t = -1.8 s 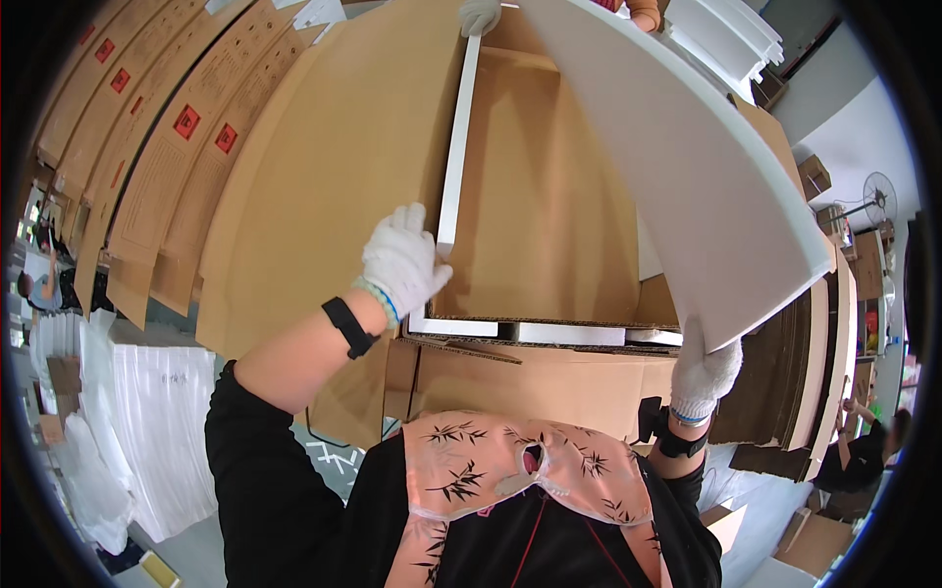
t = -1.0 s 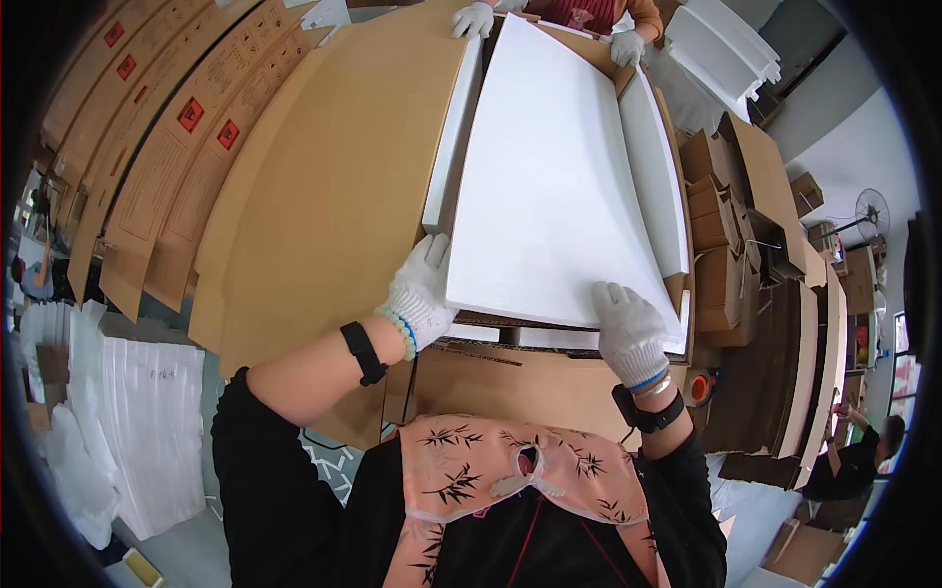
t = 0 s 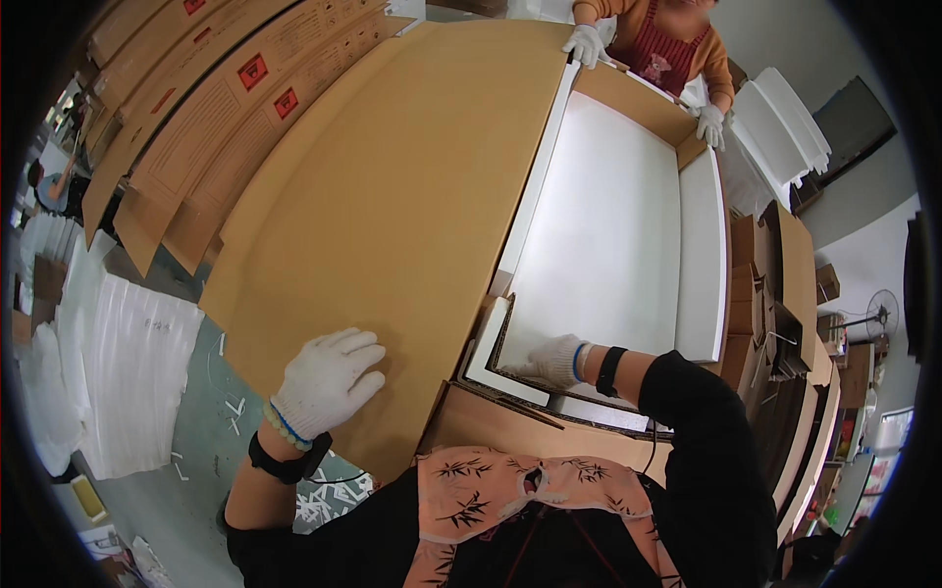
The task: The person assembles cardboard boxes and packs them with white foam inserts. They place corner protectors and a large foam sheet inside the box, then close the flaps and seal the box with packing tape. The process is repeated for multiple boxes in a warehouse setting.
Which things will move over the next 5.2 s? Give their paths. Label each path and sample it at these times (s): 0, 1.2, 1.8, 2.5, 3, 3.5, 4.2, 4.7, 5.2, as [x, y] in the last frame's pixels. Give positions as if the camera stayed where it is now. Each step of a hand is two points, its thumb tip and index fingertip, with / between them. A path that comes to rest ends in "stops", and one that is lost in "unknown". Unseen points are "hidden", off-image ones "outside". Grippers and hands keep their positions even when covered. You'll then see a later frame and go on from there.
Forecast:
large white foam sheet: [601, 235] [588, 396] hidden hidden hidden hidden hidden hidden hidden
left hand: [377, 375]/[375, 355] outside outside outside outside outside unknown
right hand: [540, 378]/[515, 373] [514, 518]/[521, 513] outside/[252, 586] outside outside [251, 580]/[255, 571] unknown

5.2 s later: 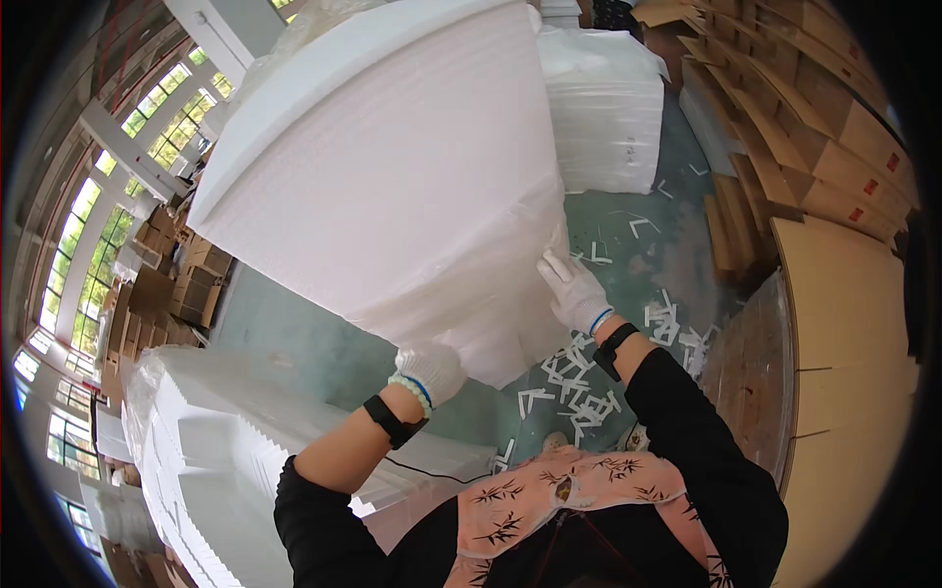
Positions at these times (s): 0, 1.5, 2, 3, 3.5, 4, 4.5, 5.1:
printed Drawer Chest cardboard box: hidden hidden [849, 510] [842, 514] hidden [847, 509] [833, 497] [830, 501]
left hand: [460, 354]/[449, 330] [831, 487]/[859, 486] [813, 476]/[829, 495] [861, 413]/[848, 416] [857, 410]/[846, 409] [857, 407]/[846, 395] [853, 426]/[869, 427] [851, 430]/[868, 433]
right hand: [556, 298]/[549, 273] [783, 444]/[792, 441] [789, 462]/[789, 484] outside unknown

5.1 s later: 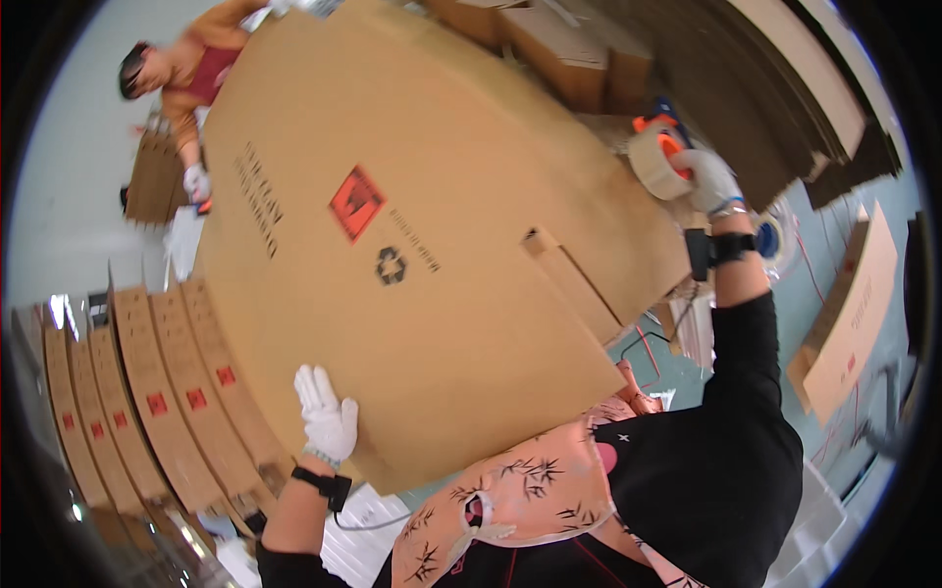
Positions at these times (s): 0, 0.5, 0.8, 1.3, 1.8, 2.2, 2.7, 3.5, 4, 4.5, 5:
printed Drawer Chest cardboard box: [405, 265] [348, 266] [336, 287] [327, 318] [339, 308] [357, 278] [309, 339] [376, 298] [335, 285] [343, 281] [349, 275]
orange and blue tape dispenser: [662, 154] hidden hidden hidden [383, 483] [299, 433] [417, 496] [699, 201] [722, 191] stops
short folded cardboard insert: hidden hidden hidden hidden hidden hidden hidden hidden hidden [616, 104] [600, 139]
left hand: [345, 405]/[315, 370] [370, 384]/[333, 353] [375, 383]/[338, 348] [357, 367]/[347, 323] [384, 363]/[376, 317] [426, 344]/[419, 310] [366, 394]/[345, 360] [399, 482]/[358, 478] [325, 535]/[325, 528] [314, 545]/[330, 528] [326, 507]/[311, 506]
right hand: [676, 154]/[664, 151] [512, 148]/[485, 150] [525, 309]/[514, 297] [478, 344]/[476, 318] [433, 440]/[433, 419] [332, 400]/[332, 379] [504, 456]/[497, 432] [695, 179]/[711, 171] [650, 116]/[660, 72] [639, 105]/[641, 88] [640, 155]/[626, 164]

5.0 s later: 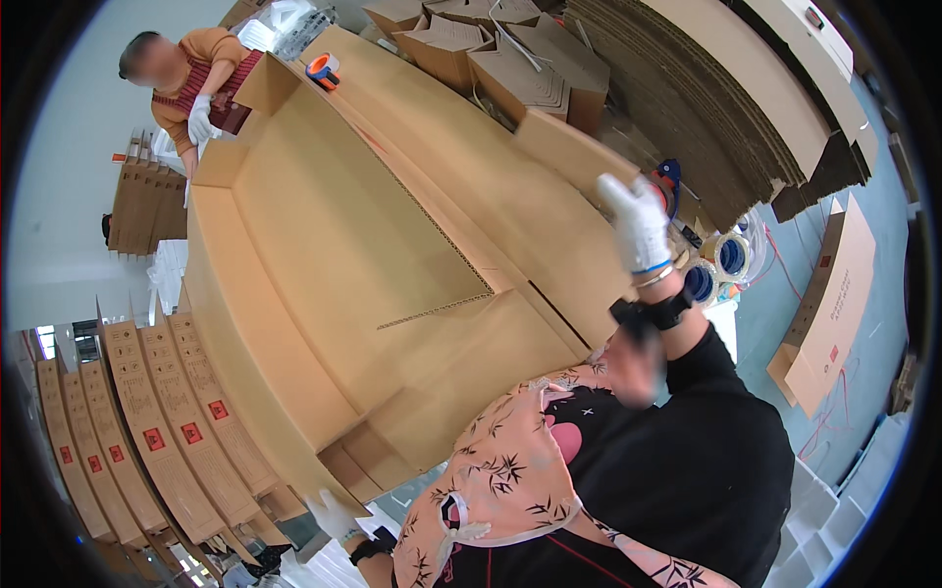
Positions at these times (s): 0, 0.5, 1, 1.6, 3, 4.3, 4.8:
printed Drawer Chest cardboard box: [346, 272] [329, 273] [253, 405] [237, 450] [226, 425] [224, 467] [217, 459]
short folded cardboard insert: [574, 159] [473, 204] [440, 284] [353, 365] hidden hidden hidden
left hand: [321, 492]/[306, 492] [315, 451]/[307, 446] [332, 425]/[336, 421] [331, 428]/[337, 427] [321, 427]/[323, 424] [316, 450]/[317, 446] [317, 448]/[315, 443]
right hand: [606, 173]/[596, 180] [477, 217]/[497, 219] [457, 242]/[428, 215] [319, 343]/[330, 329] [475, 295]/[485, 283] unknown

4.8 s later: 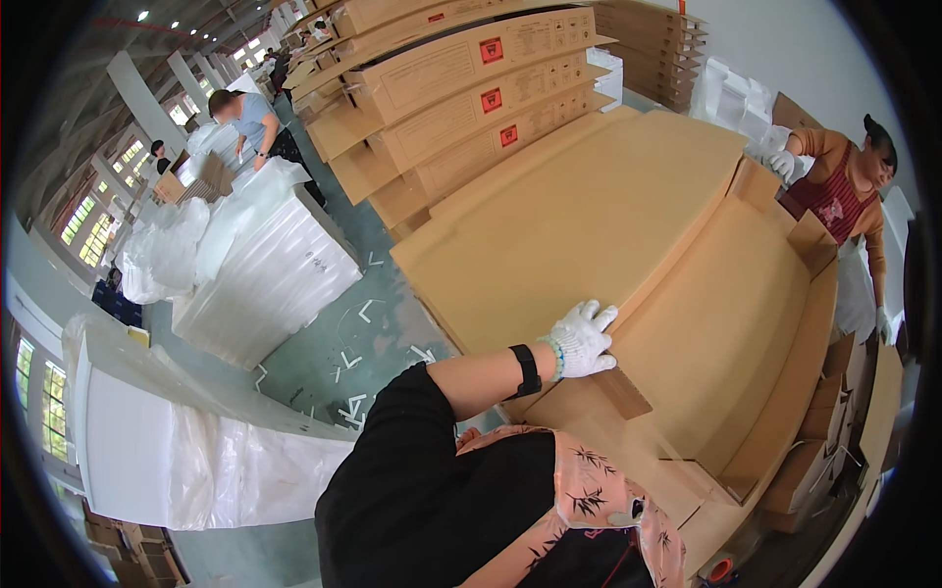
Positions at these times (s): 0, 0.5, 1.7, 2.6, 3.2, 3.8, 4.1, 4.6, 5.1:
printed Drawer Chest cardboard box: [721, 331] [731, 356] [767, 377] [750, 443] [750, 443] [750, 443] [750, 443] [756, 384] [726, 361]
long cardboard insert: hidden [857, 448] [688, 430] hidden hidden hidden hidden [679, 427] [679, 427]
white foam corner protector: hidden hidden hidden hidden hidden hidden outside [724, 538] [701, 391]
white foam corner protector: hidden hidden hidden hidden hidden hidden outside [745, 560] [721, 384]
left hand: [611, 363]/[597, 346] [593, 359]/[586, 344] [590, 362]/[600, 336] [629, 383]/[644, 350] [629, 381]/[647, 341] [634, 362]/[651, 321] [637, 363]/[654, 327] [618, 371]/[636, 354] [609, 398]/[627, 382]

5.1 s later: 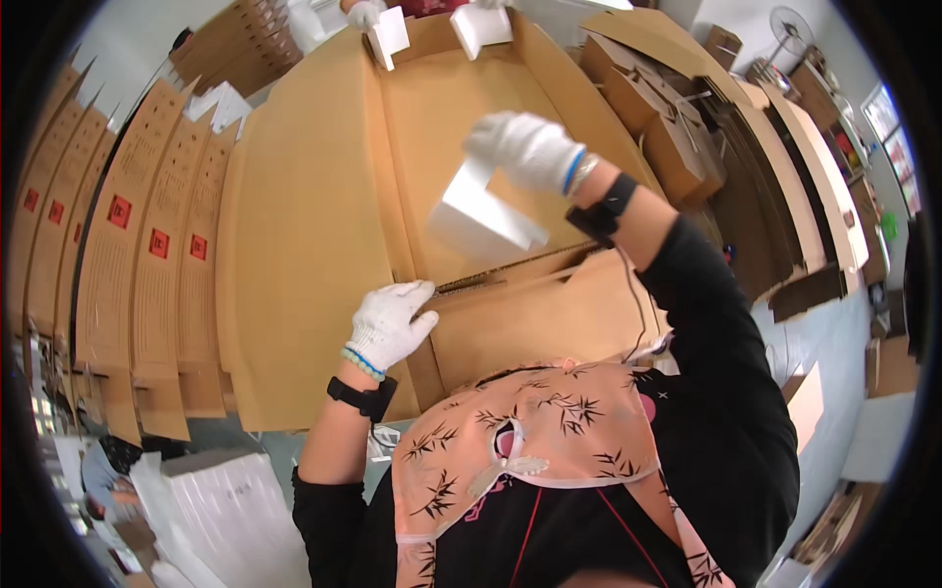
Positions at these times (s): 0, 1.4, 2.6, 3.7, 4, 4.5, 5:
printed Drawer Chest cardboard box: [471, 184] [469, 160] [543, 154] [486, 157] [495, 156] [562, 145] [633, 139]
white foam corner protector: [483, 223] [413, 270] [408, 254] stops
white foam corner protector: [483, 203] [441, 229] [609, 206] stops
small flat white foam block: hidden hidden [701, 394] [528, 183] [513, 238] [520, 231] [520, 231]
small black-handled knife: hidden hidden [711, 303] hidden hidden [698, 296] [688, 316]
left hand: [432, 320]/[428, 293] [416, 311]/[421, 283] [370, 307]/[379, 282] [387, 329]/[392, 303] [399, 338]/[402, 310] [461, 327]/[471, 299] [532, 282]/[546, 260]
right hand: [499, 156]/[480, 150] [461, 218]/[448, 181] [684, 411]/[672, 422] [602, 183]/[592, 161] [559, 234]/[549, 228] [711, 293]/[715, 295] [714, 320]/[718, 320]

